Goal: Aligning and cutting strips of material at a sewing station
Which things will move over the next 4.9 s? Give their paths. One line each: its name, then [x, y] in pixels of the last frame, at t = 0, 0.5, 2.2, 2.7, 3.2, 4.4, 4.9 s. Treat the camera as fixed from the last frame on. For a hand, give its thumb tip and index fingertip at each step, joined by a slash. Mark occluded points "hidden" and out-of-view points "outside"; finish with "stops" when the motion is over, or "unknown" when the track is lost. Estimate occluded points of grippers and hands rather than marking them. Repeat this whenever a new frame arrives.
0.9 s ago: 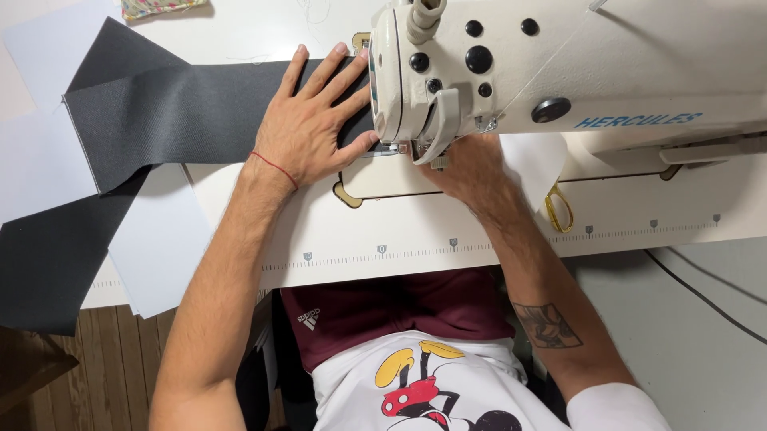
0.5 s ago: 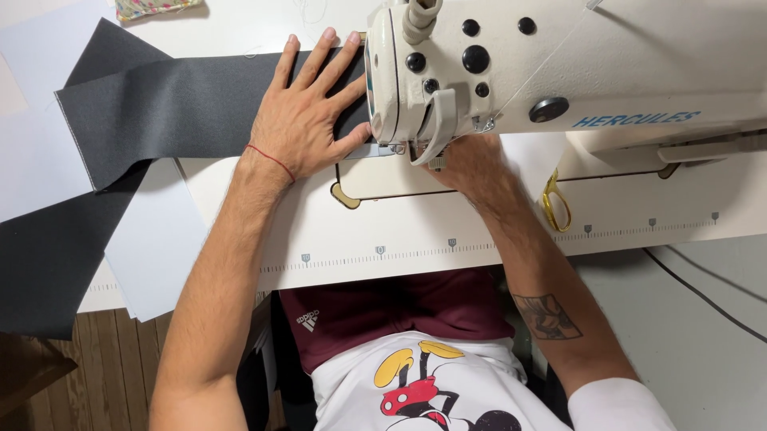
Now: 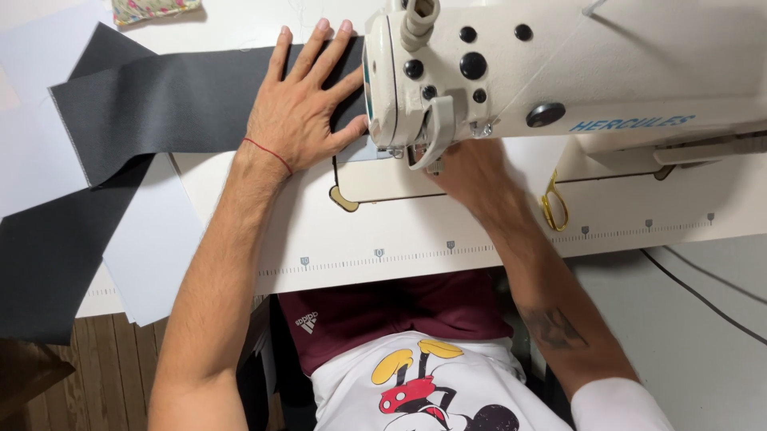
black and white sewn fabric strip: [230, 102] [230, 108] [234, 98] [234, 101] [228, 102] [224, 165] [108, 220]
gold-handled scissors: [550, 187] [550, 187] [550, 187] [550, 187] [550, 187] [543, 177] [538, 200]
left hand: [371, 119]/[375, 63] [371, 120]/[376, 59] [373, 90]/[362, 54] [373, 91]/[368, 47] [366, 86]/[358, 45] [187, 137]/[176, 140] [78, 262]/[77, 267]
right hand: [429, 159]/[445, 160] [622, 176]/[636, 156] [671, 226]/[668, 215] unknown

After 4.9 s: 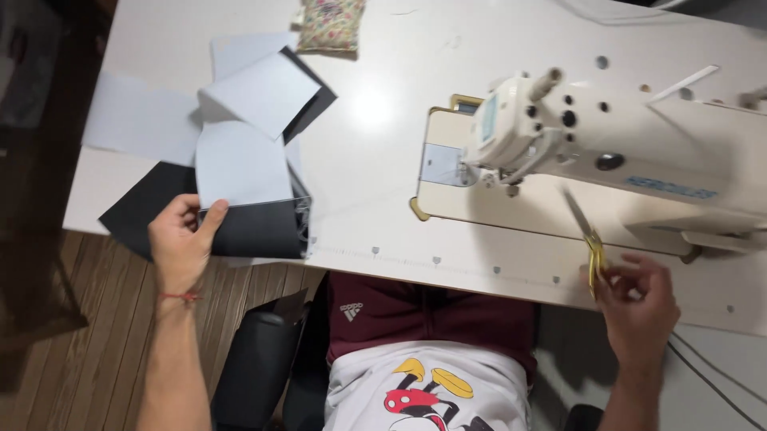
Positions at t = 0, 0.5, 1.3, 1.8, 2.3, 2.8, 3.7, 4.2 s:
black and white sewn fabric strip: [248, 180] [248, 180] [238, 172] [241, 168] [244, 163] [234, 159] stops
gold-handled scissors: [592, 243] [327, 283] [328, 213] [414, 69] [258, 227] [260, 281] [311, 272] [590, 278]
left hand: [222, 203]/[216, 208] [218, 211]/[216, 205] [213, 216]/[210, 217] [214, 217]/[210, 219] [219, 217]/[215, 218] [183, 226]/[183, 227] [235, 224]/[230, 223] [405, 89]/[418, 89]
right hand: [580, 282]/[613, 266] [351, 298]/[338, 323] [304, 222]/[311, 193] [406, 70]/[407, 69] [247, 249]/[251, 261] [264, 296]/[262, 316] [311, 326]/[334, 313] [582, 318]/[592, 297]

